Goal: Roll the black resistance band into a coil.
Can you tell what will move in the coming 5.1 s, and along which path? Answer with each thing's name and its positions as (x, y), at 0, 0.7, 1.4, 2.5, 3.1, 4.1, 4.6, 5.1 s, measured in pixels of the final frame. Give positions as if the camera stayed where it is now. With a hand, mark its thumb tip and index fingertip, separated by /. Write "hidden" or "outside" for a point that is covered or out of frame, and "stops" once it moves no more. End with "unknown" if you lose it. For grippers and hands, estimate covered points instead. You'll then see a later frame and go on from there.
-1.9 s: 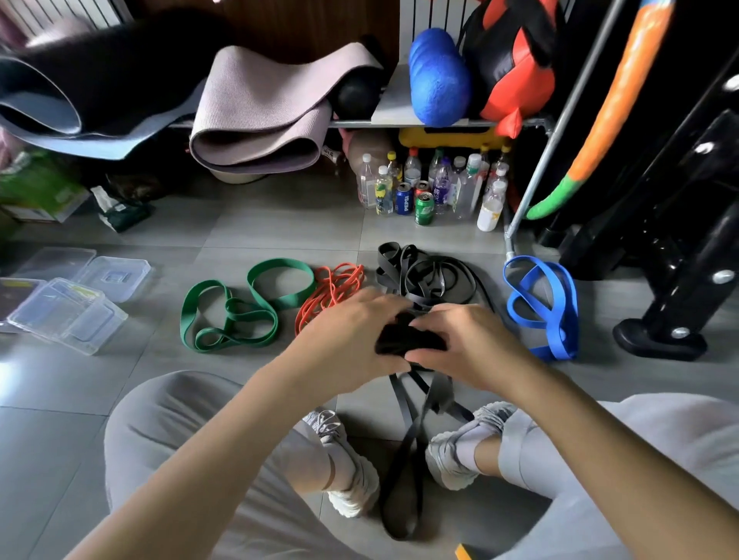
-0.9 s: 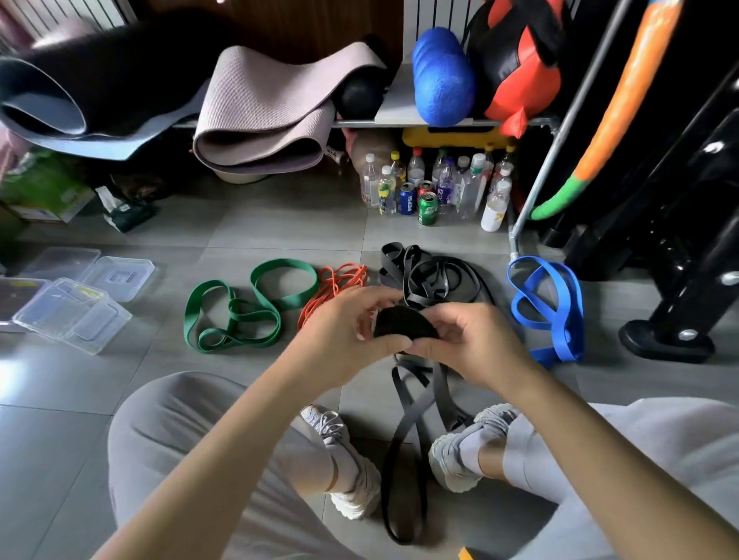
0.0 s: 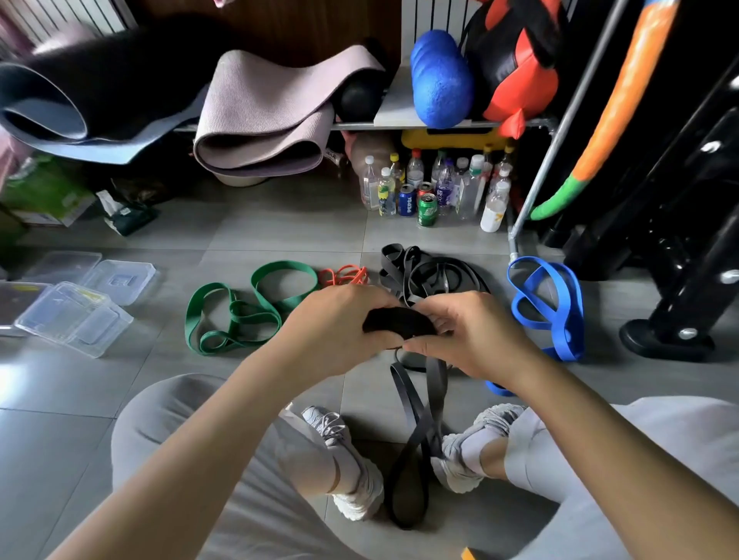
black resistance band: (400, 322) (408, 297) (407, 275) (404, 246) (404, 214) (401, 225) (379, 241) (360, 253)
left hand: (403, 330)/(409, 309) (404, 310)/(401, 291) (402, 298)/(395, 277) (382, 259)/(395, 241) (400, 232)/(402, 215) (385, 235)/(393, 210) (366, 259)/(355, 226) (351, 266)/(347, 234)
right hand: (406, 343)/(400, 325) (417, 325)/(415, 303) (420, 304)/(419, 276) (427, 282)/(427, 254) (418, 233)/(414, 199) (414, 246)/(413, 216) (398, 258)/(389, 231) (377, 263)/(367, 231)

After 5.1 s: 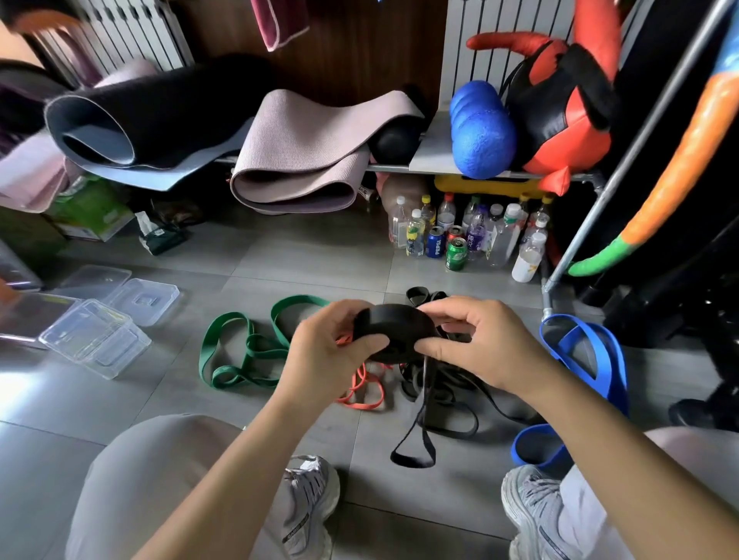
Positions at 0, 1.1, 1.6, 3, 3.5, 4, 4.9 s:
black resistance band: (394, 331) (405, 317) (415, 351) (404, 338) (421, 362) (405, 327) (401, 320)
left hand: (382, 342)/(382, 311) (385, 325)/(385, 281) (396, 362)/(419, 308) (393, 341)/(397, 294) (401, 359)/(429, 319) (392, 336)/(386, 280) (386, 324)/(378, 281)
right hand: (412, 345)/(405, 312) (430, 340)/(432, 308) (425, 359)/(419, 331) (427, 354)/(428, 327) (421, 364)/(416, 338) (434, 342)/(431, 313) (435, 345)/(432, 318)

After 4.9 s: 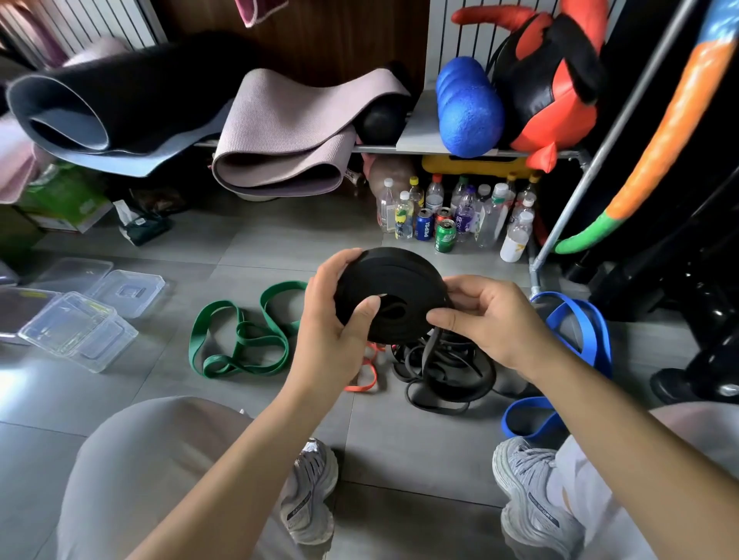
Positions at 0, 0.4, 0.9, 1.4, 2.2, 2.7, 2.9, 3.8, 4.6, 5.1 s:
black resistance band: (391, 294) (414, 321) (412, 302) (400, 289) (407, 332) (424, 341) (412, 324) (406, 264) (382, 380) (392, 386)
black resistance band: hidden hidden hidden hidden hidden hidden hidden hidden (420, 355) (426, 325)
tangled black resistance band: (439, 360) (439, 360) (439, 360) (439, 360) (439, 360) (439, 360) (439, 360) (439, 360) (439, 360) (421, 274)
left hand: (376, 299)/(366, 254) (385, 333)/(411, 278) (392, 315)/(396, 258) (392, 305)/(372, 251) (397, 294)/(397, 274) (411, 337)/(430, 281) (400, 319)/(412, 269) (404, 270)/(401, 228) (379, 371)/(380, 351) (390, 374)/(388, 358)
right hand: (425, 319)/(422, 291) (429, 328)/(419, 298) (443, 289)/(453, 271) (443, 274)/(450, 269) (428, 318)/(439, 295) (424, 325)/(440, 296) (438, 301)/(438, 280) (401, 268)/(417, 236) (415, 364)/(411, 367) (439, 332)/(424, 324)

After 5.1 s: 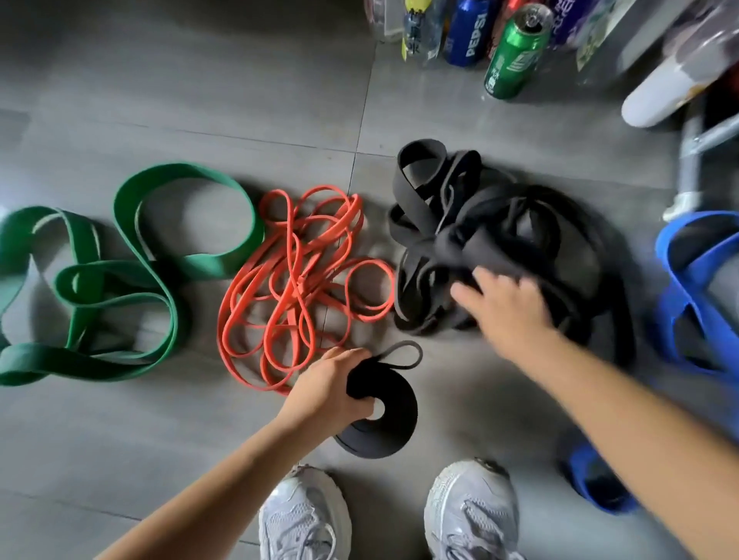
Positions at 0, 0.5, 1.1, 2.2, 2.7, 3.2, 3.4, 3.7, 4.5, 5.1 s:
black resistance band: (379, 411) (364, 400) (261, 440) (376, 415) (364, 418) stops
black resistance band: (456, 283) (431, 292) (431, 292) (444, 315) (515, 293) hidden hidden hidden hidden hidden
tangled black resistance band: (508, 242) (527, 213) stops
orange resistance band: (300, 289) (300, 289) (300, 280) (332, 285) stops
left hand: (375, 401)/(373, 351) (362, 391)/(348, 333) (245, 434)/(239, 389) (361, 392)/(389, 361) (384, 406)/(381, 342) unknown
right hand: (480, 296)/(450, 272) (463, 338)/(471, 300) (311, 370)/(271, 350) (427, 315)/(434, 310) (532, 355)/(536, 318) unknown

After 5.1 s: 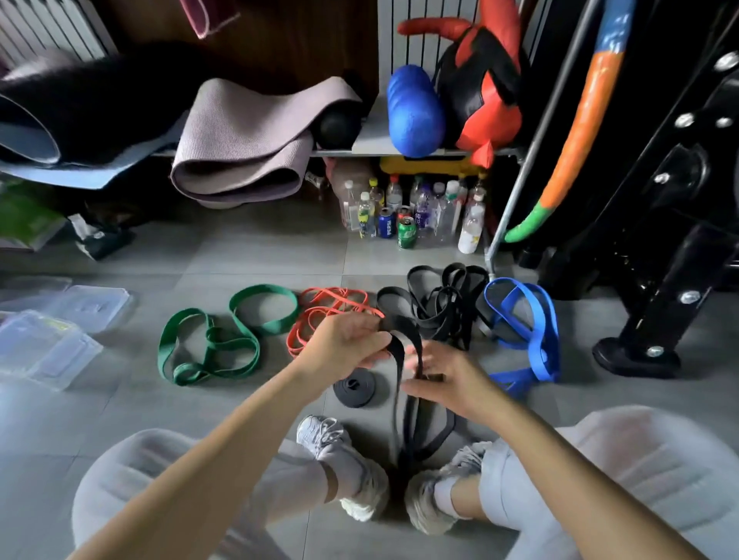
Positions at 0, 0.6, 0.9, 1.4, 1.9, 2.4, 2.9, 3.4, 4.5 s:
black resistance band: (406, 352) (392, 379) (406, 378) (393, 376) (402, 376) (401, 373) (408, 370) (407, 383) (407, 366)
left hand: (384, 338)/(386, 328) (377, 392)/(378, 331) (389, 387)/(387, 374) (388, 392)/(384, 368) (387, 390)/(398, 370) (381, 395)/(383, 382) (371, 384)/(375, 366) (390, 410)/(393, 368) (390, 374)/(398, 353)
right hand: (394, 391)/(400, 362) (388, 388)/(387, 378) (402, 388)/(399, 367) (386, 394)/(386, 375) (408, 393)/(404, 368) (406, 385)/(402, 370) (406, 390)/(408, 373) (396, 401)/(399, 392) (397, 384)/(389, 355)

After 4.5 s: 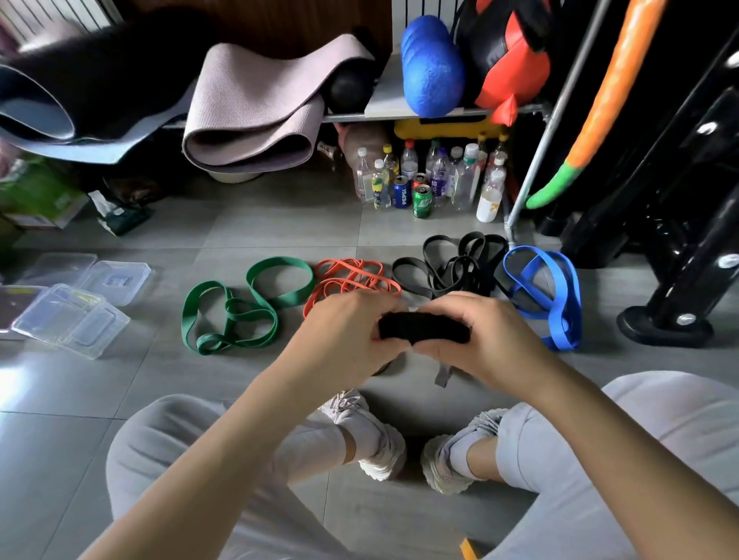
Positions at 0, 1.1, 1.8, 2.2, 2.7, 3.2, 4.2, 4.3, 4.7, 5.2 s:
black resistance band: (424, 328) (416, 330) (416, 306) (412, 298) (384, 232) (403, 204) (384, 323) (385, 322) (396, 314) (402, 320)
left hand: (407, 333)/(414, 312) (411, 334)/(416, 311) (403, 321)/(407, 292) (415, 311)/(427, 283) (353, 255)/(358, 234) (362, 254)/(365, 229) (388, 338)/(402, 308) (389, 342)/(405, 310) (397, 329)/(398, 298) (388, 326)/(404, 302)
right hand: (413, 344)/(405, 314) (418, 348)/(408, 318) (421, 335)/(424, 305) (421, 342)/(424, 329) (492, 203)/(498, 195) (550, 65)/(548, 72) (397, 341)/(386, 314) (401, 334)/(391, 311) (407, 342)/(407, 312) (417, 347)/(415, 310)

